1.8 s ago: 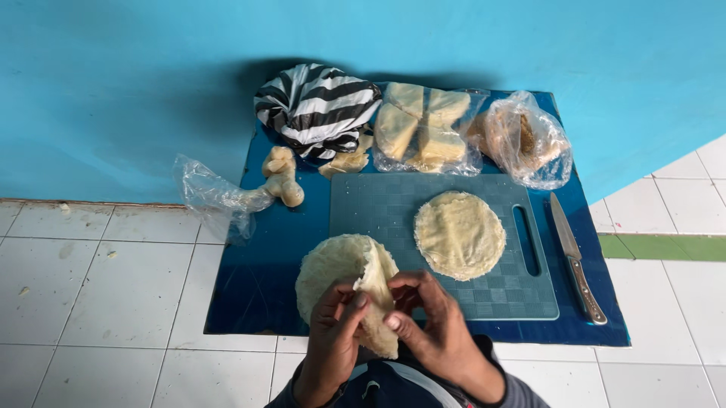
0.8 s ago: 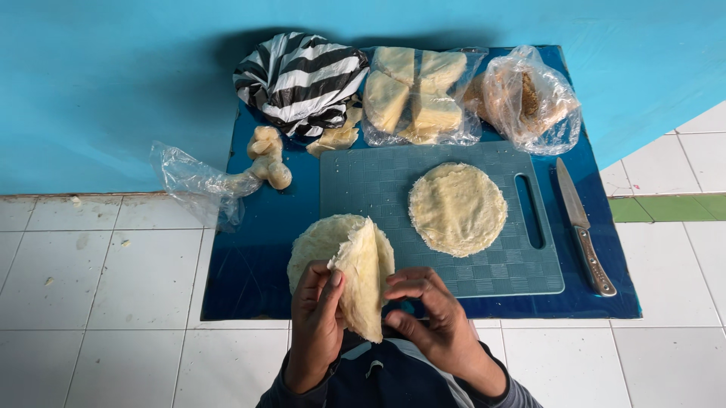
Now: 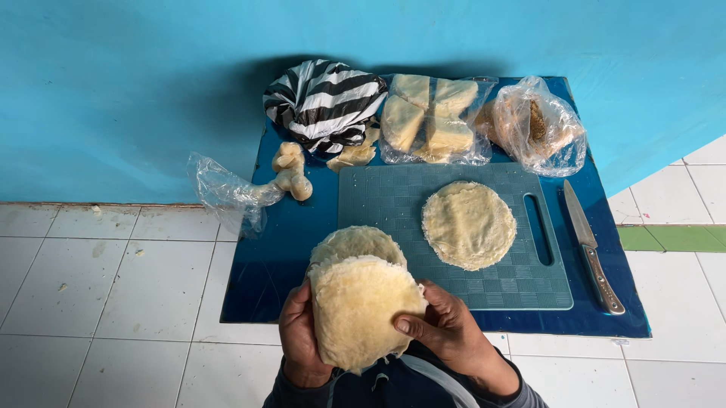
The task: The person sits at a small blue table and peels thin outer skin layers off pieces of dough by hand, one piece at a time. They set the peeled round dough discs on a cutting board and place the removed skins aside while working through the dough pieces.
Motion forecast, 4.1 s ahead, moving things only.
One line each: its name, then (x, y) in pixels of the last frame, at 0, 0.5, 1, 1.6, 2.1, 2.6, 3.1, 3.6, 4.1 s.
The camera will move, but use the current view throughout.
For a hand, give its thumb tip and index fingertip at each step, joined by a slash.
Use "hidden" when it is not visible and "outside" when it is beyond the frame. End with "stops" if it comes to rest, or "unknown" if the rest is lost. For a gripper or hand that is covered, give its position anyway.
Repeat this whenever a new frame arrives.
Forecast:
layered round dough wrappers: (363, 312) (387, 306) (373, 307) (384, 287) (373, 295) (384, 293) (380, 296) (362, 281) (345, 290)
left hand: (304, 283)/(333, 264) (353, 302)/(364, 287) (344, 287)/(347, 280) (373, 303)/(366, 286) (344, 294)/(344, 293) (362, 307)/(355, 301) (371, 322)/(364, 300) (315, 291)/(318, 289) (300, 277)/(297, 266)
right hand: (400, 321)/(391, 289) (400, 279)/(393, 266) (357, 281)/(351, 265) (390, 296)/(381, 292) (394, 298)/(384, 300) (386, 312)/(387, 300) (388, 310)/(386, 295) (432, 281)/(427, 261) (489, 269)/(476, 252)

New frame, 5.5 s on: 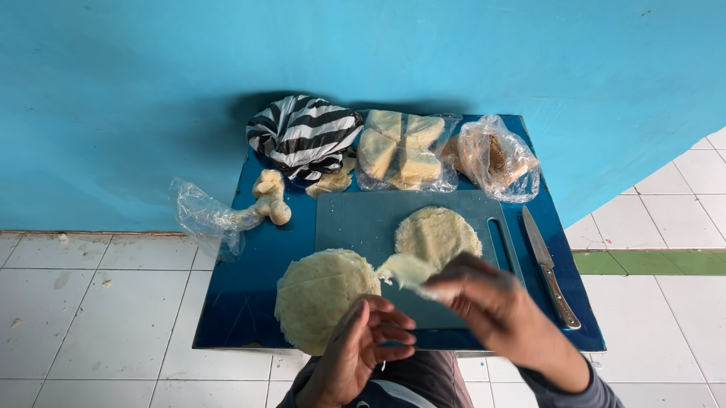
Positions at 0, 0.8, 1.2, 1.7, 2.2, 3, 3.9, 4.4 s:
thin round dough wrapper: (411, 273) (410, 317) (405, 304) (392, 284) (399, 280) (420, 298) (423, 311) (421, 327)
left hand: (360, 299)/(391, 303) (390, 293)/(397, 286) (384, 283)/(389, 278) (395, 294)/(402, 292) (405, 299)/(400, 285) (421, 307)/(419, 293) (394, 297)/(393, 291) (402, 301)/(404, 296)
right hand: (447, 305)/(432, 297) (453, 317)/(451, 298) (426, 286)/(427, 267) (411, 295)/(412, 289) (419, 304)/(428, 290) (430, 312)/(431, 294) (450, 304)/(443, 296) (449, 311)/(441, 305)

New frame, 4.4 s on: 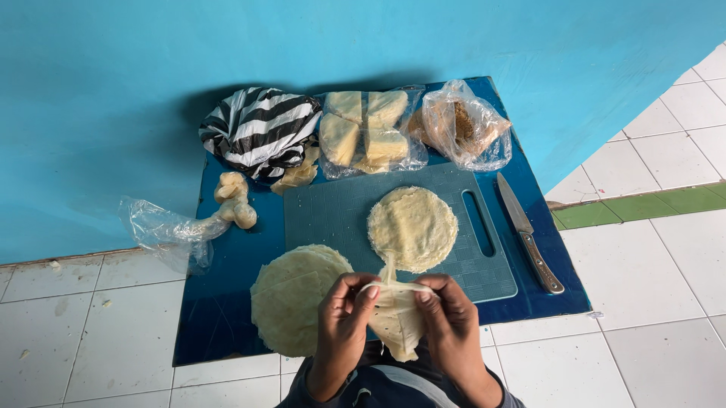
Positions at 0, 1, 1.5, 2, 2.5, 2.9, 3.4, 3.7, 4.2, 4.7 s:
thin round dough wrapper: (396, 313) (400, 318) (386, 320) (387, 323) (379, 317) (357, 311) (291, 322) (286, 319) (302, 310) (395, 232)
thin round dough wrapper: hidden hidden hidden hidden (422, 323) (435, 312) (485, 207) (389, 216) (398, 237) (398, 237)
left hand: (374, 288)/(377, 283) (396, 306)/(395, 301) (379, 303)/(376, 298) (384, 313)/(384, 304) (359, 297)/(363, 295) (317, 297)/(324, 294) (266, 308)/(274, 300) (268, 308)/(274, 302) (288, 294)/(294, 287) (375, 220)/(378, 204)
right hand: (421, 293)/(413, 288) (429, 304)/(424, 299) (416, 302)/(416, 304) (404, 328)/(400, 305) (446, 293)/(443, 295) (481, 285)/(477, 280) (506, 184)/(500, 186) (393, 236)/(384, 222) (378, 265)/(383, 227) (435, 233)/(425, 219)

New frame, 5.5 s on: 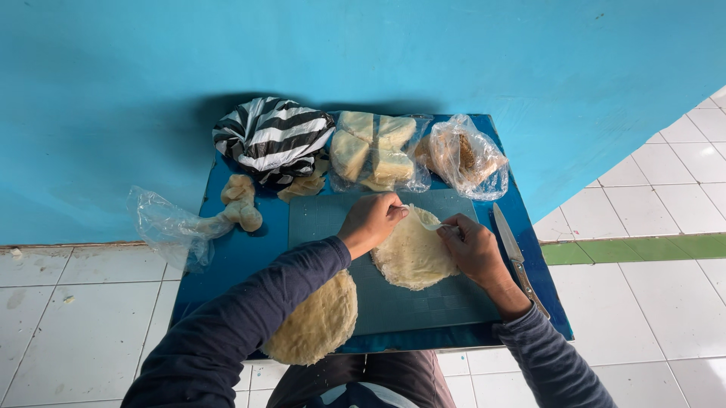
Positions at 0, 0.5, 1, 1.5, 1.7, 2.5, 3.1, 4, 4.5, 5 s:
layered round dough wrappers: (314, 318) (314, 318) (290, 312) (289, 326) (316, 307) (311, 307) (310, 294) (298, 328) stops
thin round dough wrapper: hidden hidden hidden hidden hidden hidden (350, 348) (397, 342) (354, 339) (357, 340)
left hand: (416, 203)/(405, 205) (377, 206)/(365, 202) (280, 320)/(267, 299) (287, 304)/(281, 296) (312, 292)/(307, 283) (267, 299)/(311, 300) (278, 273)/(302, 266) (330, 373)/(309, 290) (354, 327)/(355, 316) (353, 324)/(364, 317)
right hand: (439, 227)/(440, 226) (436, 253)/(447, 227) (311, 310)/(314, 278) (329, 300)/(332, 288) (352, 286)/(351, 264) (340, 311)/(336, 304) (369, 394)/(357, 381) (388, 318)/(380, 310) (381, 396)/(368, 384) (384, 356)/(379, 336)

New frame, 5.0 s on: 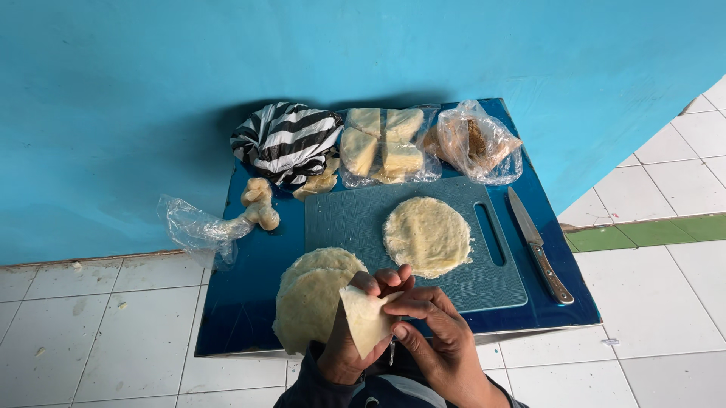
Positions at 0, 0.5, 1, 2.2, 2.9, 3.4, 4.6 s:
thin round dough wrapper: (368, 317) (383, 311) (382, 326) (386, 299) (396, 318) (396, 322) (428, 230)
left hand: (361, 302)/(372, 294) (379, 300)/(373, 290) (372, 308)/(379, 303) (369, 298)/(378, 286) (384, 326)/(388, 309) (379, 310)/(382, 301) (403, 226)/(410, 221)
right hand: (395, 333)/(389, 314) (395, 319)/(401, 297) (406, 325)/(413, 295) (424, 314)/(427, 299) (416, 314)/(414, 304) (421, 309)/(410, 286) (440, 249)/(438, 238)

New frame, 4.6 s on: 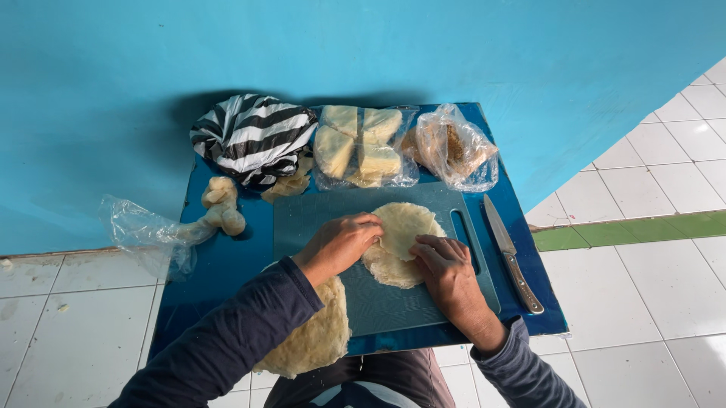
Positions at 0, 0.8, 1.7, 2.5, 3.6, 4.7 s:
layered round dough wrappers: (306, 333) (258, 341) (296, 293) (287, 301) (286, 308) (274, 308)
left hand: (377, 237)/(384, 231) (267, 324)/(257, 305) (321, 312)/(330, 294) (322, 348)/(313, 321) (305, 333)/(307, 324) (309, 333)/(303, 322)
right hand: (414, 262)/(413, 250) (308, 316)/(309, 279) (329, 335)/(335, 313) (347, 309)/(338, 308) (325, 333)/(324, 314) (327, 323)/(320, 312)

